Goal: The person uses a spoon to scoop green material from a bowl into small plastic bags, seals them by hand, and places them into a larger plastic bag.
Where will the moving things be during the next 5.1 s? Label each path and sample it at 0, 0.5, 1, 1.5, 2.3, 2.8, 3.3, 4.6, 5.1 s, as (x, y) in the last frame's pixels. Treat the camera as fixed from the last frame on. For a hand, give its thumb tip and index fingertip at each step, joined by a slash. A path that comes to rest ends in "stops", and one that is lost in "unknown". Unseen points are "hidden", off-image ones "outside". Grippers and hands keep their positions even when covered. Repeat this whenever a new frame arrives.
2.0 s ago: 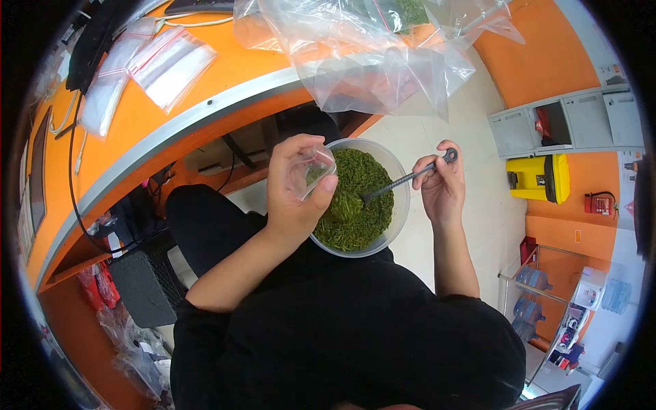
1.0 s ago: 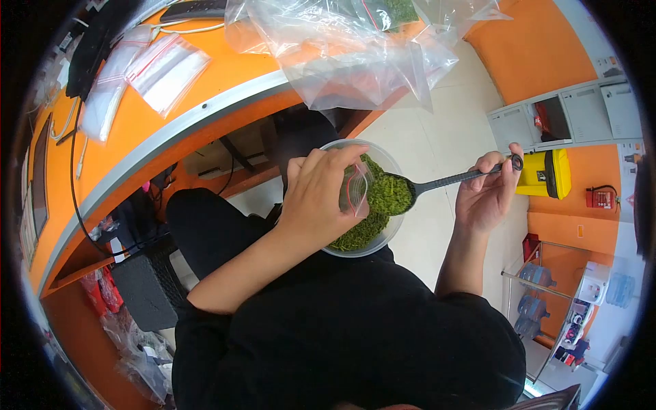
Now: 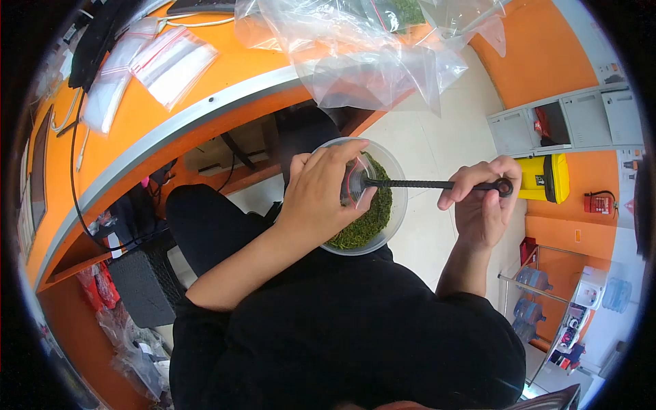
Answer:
black long-handled spoon: (422, 184) (432, 169) (364, 165) stops
small clear zip bag: (355, 184) (351, 183) (341, 164) (360, 159) (370, 193) (371, 200) (484, 20) (404, 18) (404, 18)
small clear zip bag: hidden hidden hidden hidden hidden hidden hidden (356, 198) (332, 202)
left hand: (365, 193)/(365, 144) (358, 194)/(349, 148) (341, 166)/(344, 154) (354, 172)/(346, 140) (354, 194)/(353, 189) (357, 200)/(355, 197) (349, 205)/(356, 180) (347, 211)/(349, 193) (345, 194)/(336, 194)
right hand: (498, 193)/(494, 157) (523, 164)/(521, 142) (431, 139)/(438, 121) (388, 143)/(389, 142) (367, 197)/(378, 195) (377, 207)/(391, 205) (570, 35)/(552, 10) (373, 155)/(363, 160) (379, 166)/(383, 159)

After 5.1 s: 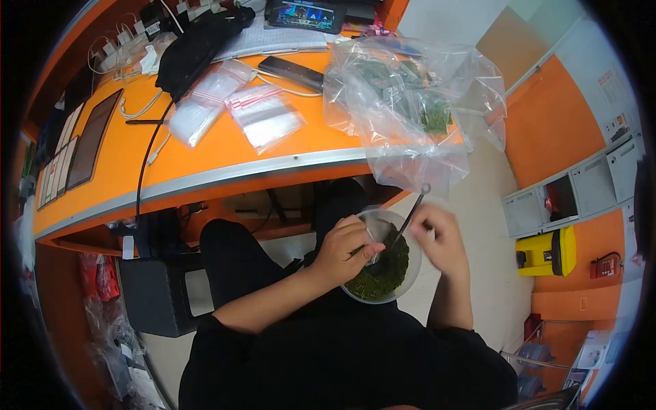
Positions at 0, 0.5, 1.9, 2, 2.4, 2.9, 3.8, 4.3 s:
black long-handled spoon: (404, 228) (404, 228) (404, 228) (404, 228) (404, 228) (404, 228) (396, 269) (394, 282)
small clear zip bag: (370, 251) (388, 240) (384, 248) (385, 251) (388, 250) (381, 234) (366, 228) (369, 228)
left hand: (381, 247)/(374, 246) (388, 262)/(382, 257) (398, 268)/(393, 225) (396, 270)/(394, 229) (391, 261)/(396, 231) (389, 252)/(392, 221) (378, 239)/(373, 209) (381, 238)/(375, 210)
right hand: (407, 229)/(410, 225) (393, 254)/(397, 250) (403, 261)/(400, 252) (403, 262)/(396, 257) (407, 258)/(393, 247) (449, 201)/(453, 184) (407, 289)/(414, 293) (419, 299)/(422, 303)

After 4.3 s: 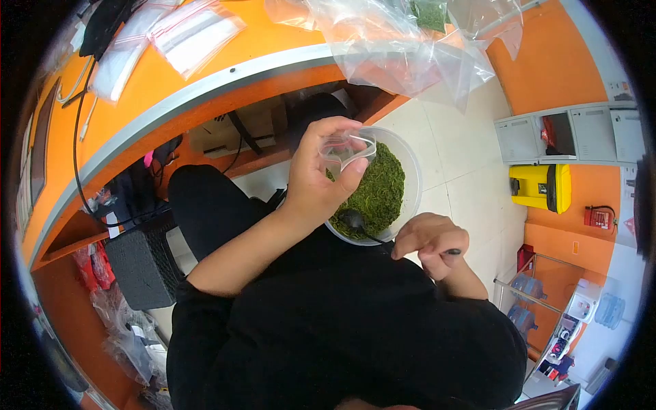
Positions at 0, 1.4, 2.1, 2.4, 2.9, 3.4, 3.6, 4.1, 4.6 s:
black long-handled spoon: (387, 244) (424, 180) (459, 177) (446, 176) (450, 169) (463, 152) (406, 167) (396, 138) (396, 138)
small clear zip bag: (346, 152) (353, 159) (377, 177) (384, 178) (377, 171) (363, 157) (369, 145) (376, 178) (392, 189)
left hand: (365, 164)/(353, 125) (372, 170)/(365, 126) (380, 193)/(398, 134) (386, 191)/(400, 136) (385, 183)/(390, 127) (372, 171)/(353, 119) (363, 154)/(372, 128) (375, 174)/(378, 158) (377, 185)/(375, 179)
right hand: (422, 250)/(425, 254) (473, 161)/(470, 150) (533, 175)/(540, 155) (502, 173)/(519, 146) (527, 183)/(530, 155) (528, 154)/(531, 144) (444, 137)/(447, 116) (398, 180)/(410, 179) (395, 198)/(405, 189)

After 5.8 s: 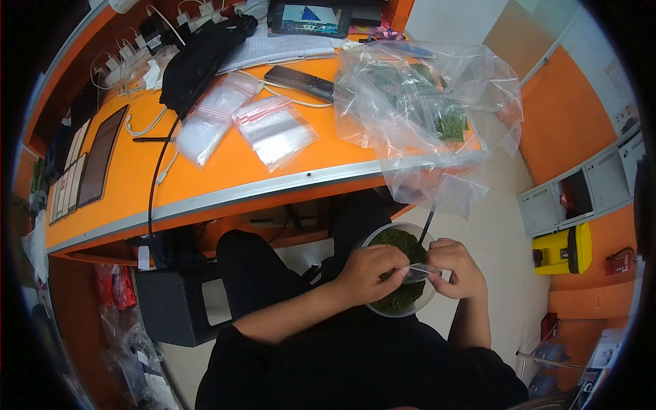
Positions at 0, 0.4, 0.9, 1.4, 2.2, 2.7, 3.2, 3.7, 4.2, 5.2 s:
small clear zip bag: (417, 272) (422, 275) (411, 277) (473, 243) (451, 127) stops
small clear zip bag: hidden hidden hidden hidden (265, 132) (405, 256) (400, 261) (413, 276) (410, 267) (413, 296)
left hand: (405, 271)/(405, 269) (408, 272)/(405, 272) (407, 275)/(404, 272) (408, 276)/(410, 254) (400, 280)/(404, 268) (388, 273)/(396, 255) (412, 276)/(401, 272) (409, 281)/(397, 278) (415, 287)/(414, 241) (411, 287)/(404, 274)
right hand: (430, 277)/(437, 275) (420, 278)/(433, 278) (421, 277)/(428, 276) (517, 225)/(501, 225) (290, 140)/(285, 134) (429, 233)/(420, 236) (408, 273)/(412, 267) (427, 274)/(434, 271) (425, 266)/(427, 258) (427, 291)/(427, 289)

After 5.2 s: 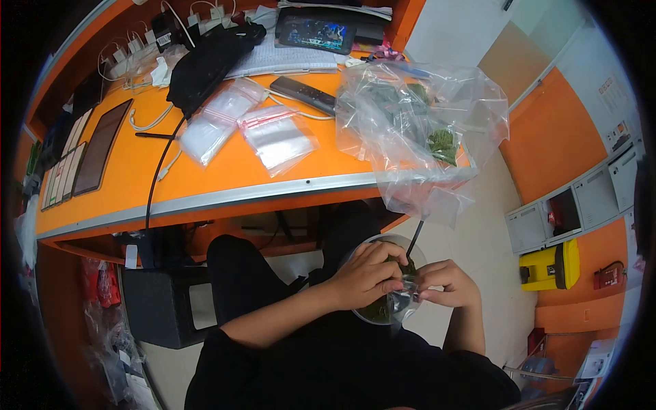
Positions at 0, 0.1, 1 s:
small clear zip bag: (403, 300) (404, 302) (382, 269)
left hand: (401, 292)/(394, 280) (401, 297)/(399, 281) (391, 281)/(396, 250)
right hand: (416, 296)/(416, 294) (419, 300)/(419, 297) (421, 224)/(415, 212)

